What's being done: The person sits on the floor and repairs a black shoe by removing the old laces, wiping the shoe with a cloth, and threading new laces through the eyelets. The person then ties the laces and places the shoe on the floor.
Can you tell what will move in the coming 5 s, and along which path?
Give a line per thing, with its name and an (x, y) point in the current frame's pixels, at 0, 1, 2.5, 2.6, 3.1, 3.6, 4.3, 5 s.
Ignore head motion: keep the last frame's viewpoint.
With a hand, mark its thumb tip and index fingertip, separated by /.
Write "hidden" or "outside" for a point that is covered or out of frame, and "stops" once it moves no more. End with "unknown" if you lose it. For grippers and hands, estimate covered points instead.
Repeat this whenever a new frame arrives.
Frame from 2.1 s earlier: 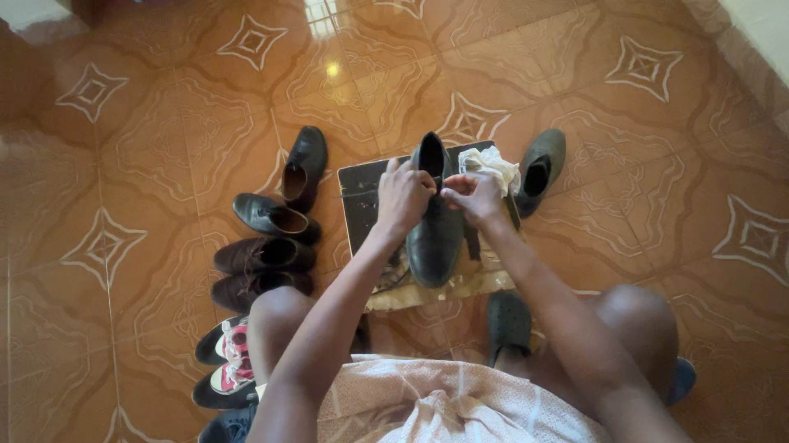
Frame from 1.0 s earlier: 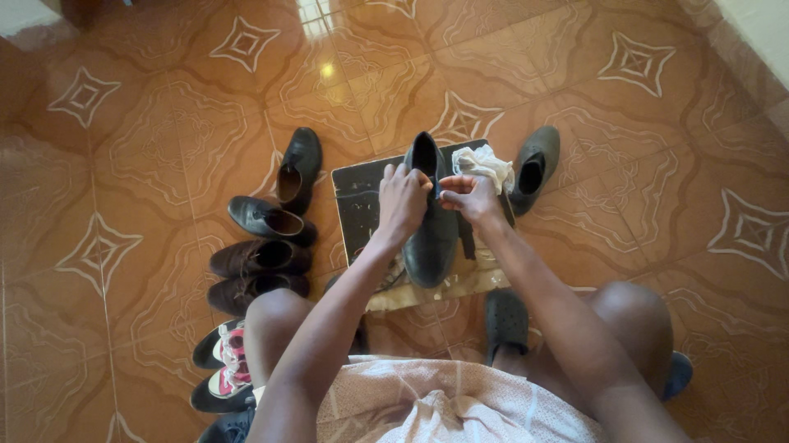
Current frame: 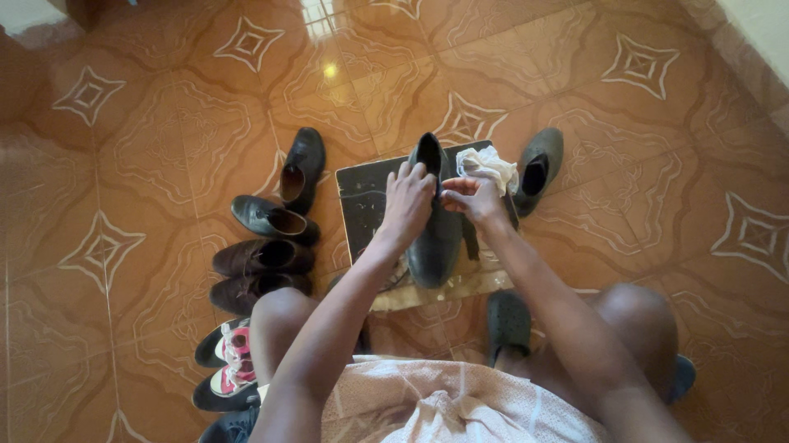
black shoelace: (439, 196) (442, 192) (457, 186) (436, 191) (430, 196) (425, 191) stops
left hand: (430, 191)/(431, 188) (430, 199)/(430, 186) (401, 194)/(415, 182) (402, 195)/(413, 181) (409, 188)/(417, 184) (410, 170)/(398, 183) (420, 158)/(423, 166) (417, 198)/(412, 194)
right hand: (446, 192)/(444, 186) (464, 191)/(460, 181) (537, 173)/(535, 165) (519, 169)/(518, 162) (448, 197)/(448, 194) (450, 182)/(447, 187) (446, 179)/(436, 171) (448, 181)/(439, 178)

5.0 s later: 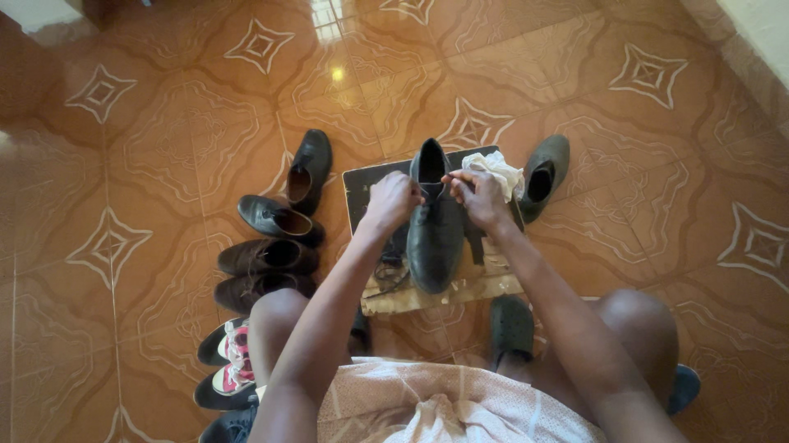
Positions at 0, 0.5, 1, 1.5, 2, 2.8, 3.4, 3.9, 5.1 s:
left hand: (422, 199)/(417, 195) (438, 187)/(424, 185) (442, 175)/(438, 183) (430, 197)/(430, 183) (430, 193)/(436, 189) (423, 192)/(424, 191) (391, 168)/(393, 172) (377, 170)/(384, 172) (405, 176)/(411, 181)
right hand: (454, 183)/(444, 180) (444, 191)/(446, 184) (442, 200)/(435, 194) (446, 193)/(439, 186) (451, 182)/(451, 174) (444, 197)/(444, 187) (453, 201)/(448, 193) (457, 202)/(456, 198) (455, 185)/(444, 183)

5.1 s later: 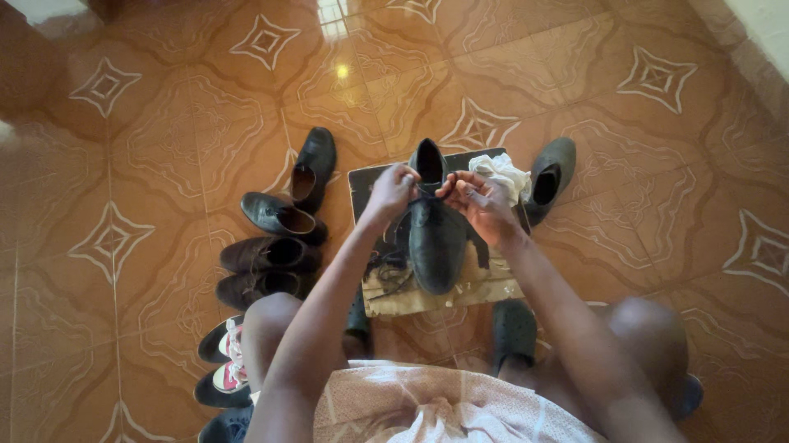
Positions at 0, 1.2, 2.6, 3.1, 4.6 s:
left hand: (411, 174)/(416, 179) (424, 171)/(422, 176) (436, 174)/(438, 156) (432, 191)/(430, 185) (430, 193)/(430, 191)
right hand: (461, 184)/(450, 182) (467, 186)/(462, 180) (436, 198)/(435, 192) (440, 190)/(437, 185) (442, 197)/(441, 188)

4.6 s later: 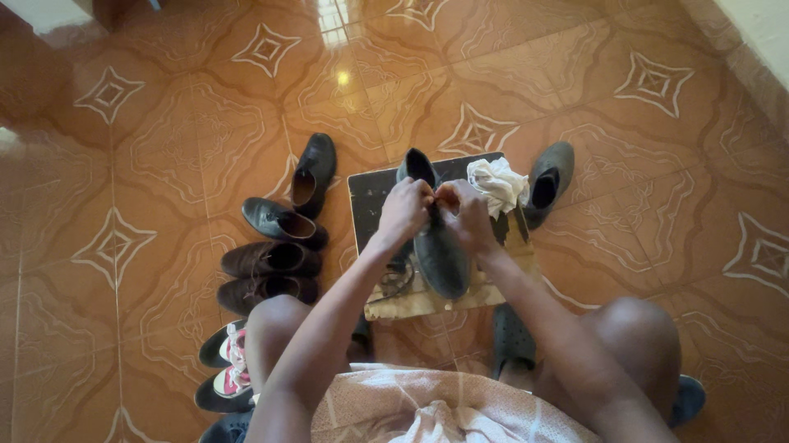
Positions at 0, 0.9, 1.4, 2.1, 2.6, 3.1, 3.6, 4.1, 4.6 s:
left hand: (429, 198)/(429, 196) (429, 196)/(426, 197) (432, 196)/(427, 196) (430, 196)/(425, 196) (426, 201)/(423, 195) (405, 195)/(402, 193) (402, 187)/(398, 185) (423, 184)/(425, 184) (425, 176)/(427, 170)
right hand: (441, 202)/(439, 193) (432, 208)/(438, 200) (437, 209)/(445, 203) (447, 201)/(447, 188) (453, 204)/(460, 206) (454, 206)/(461, 206) (453, 209)/(459, 210) (421, 211)/(426, 196) (420, 207)/(431, 200)

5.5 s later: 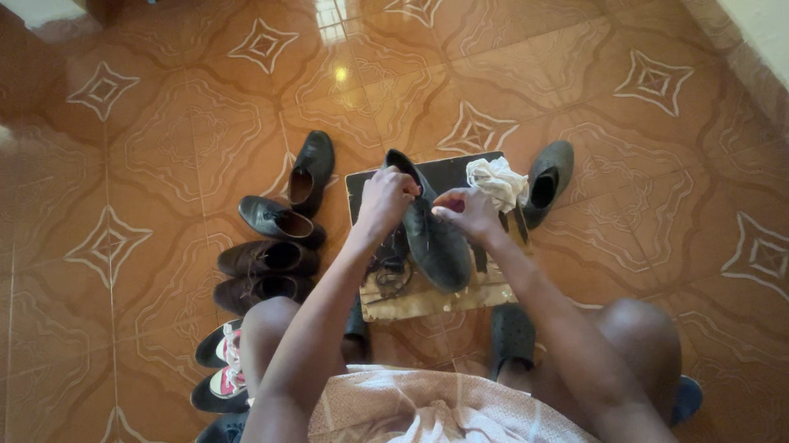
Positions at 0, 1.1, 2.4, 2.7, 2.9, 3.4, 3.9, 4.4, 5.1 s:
black leather dress shoe: (433, 228) (436, 224) (452, 229) (438, 213) stops
black shoelace: (423, 208) (429, 198) (441, 194) (438, 196) (438, 198) (436, 200) (432, 198) (429, 197) (447, 198)
left hand: (413, 194)/(417, 191) (417, 198)/(417, 186) (430, 192)/(429, 194) (422, 197)/(421, 192) (416, 200)/(415, 192) (417, 200)/(421, 192) (408, 193)/(411, 185) (404, 175)/(403, 170) (440, 196)/(408, 201)
right hand: (437, 212)/(439, 204) (434, 217)/(439, 195) (458, 210)/(455, 191) (461, 202)/(455, 191) (461, 207)/(455, 194) (455, 205)/(453, 197) (454, 201)/(453, 197) (452, 192)/(450, 185) (470, 200)/(462, 183)

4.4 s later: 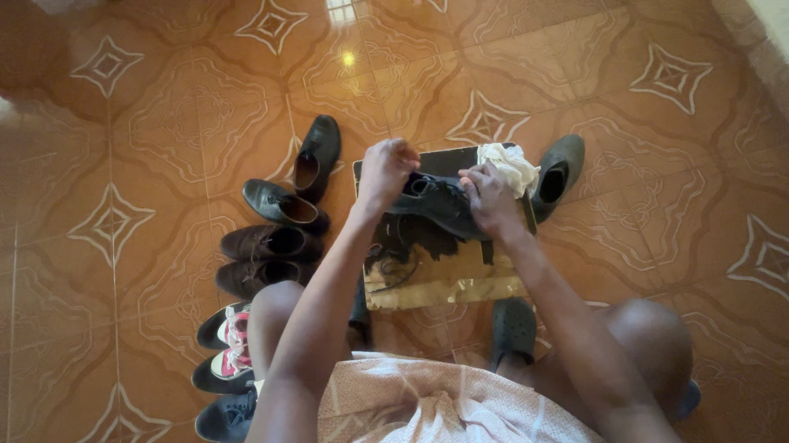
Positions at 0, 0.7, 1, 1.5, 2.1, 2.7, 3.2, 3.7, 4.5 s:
black leather dress shoe: (441, 204) (447, 204) (446, 200) (457, 174) (437, 108) (453, 134) (456, 204) (499, 232) (557, 381)
black shoelace: (439, 186) (457, 188) (463, 187) (468, 148) (452, 88) hidden hidden hidden hidden
dusty gray-black shoe: (557, 175) (557, 175) (557, 175) (557, 175) (557, 175) (557, 175) (557, 175) (557, 175) (430, 212)
left hand: (415, 163)/(415, 158) (450, 186)/(417, 189) (450, 186)/(430, 181) (448, 144)/(435, 175) (475, 144)/(463, 129) (465, 161)/(447, 148) (474, 229)/(465, 227) (550, 159)/(542, 162) (434, 212)/(409, 197)
right hand: (463, 181)/(460, 175) (480, 191)/(473, 173) (487, 167)/(484, 148) (460, 172)/(470, 159) (460, 158)/(473, 150) (460, 164)/(467, 155) (464, 222)/(467, 220) (483, 221)/(494, 208) (434, 231)/(438, 201)

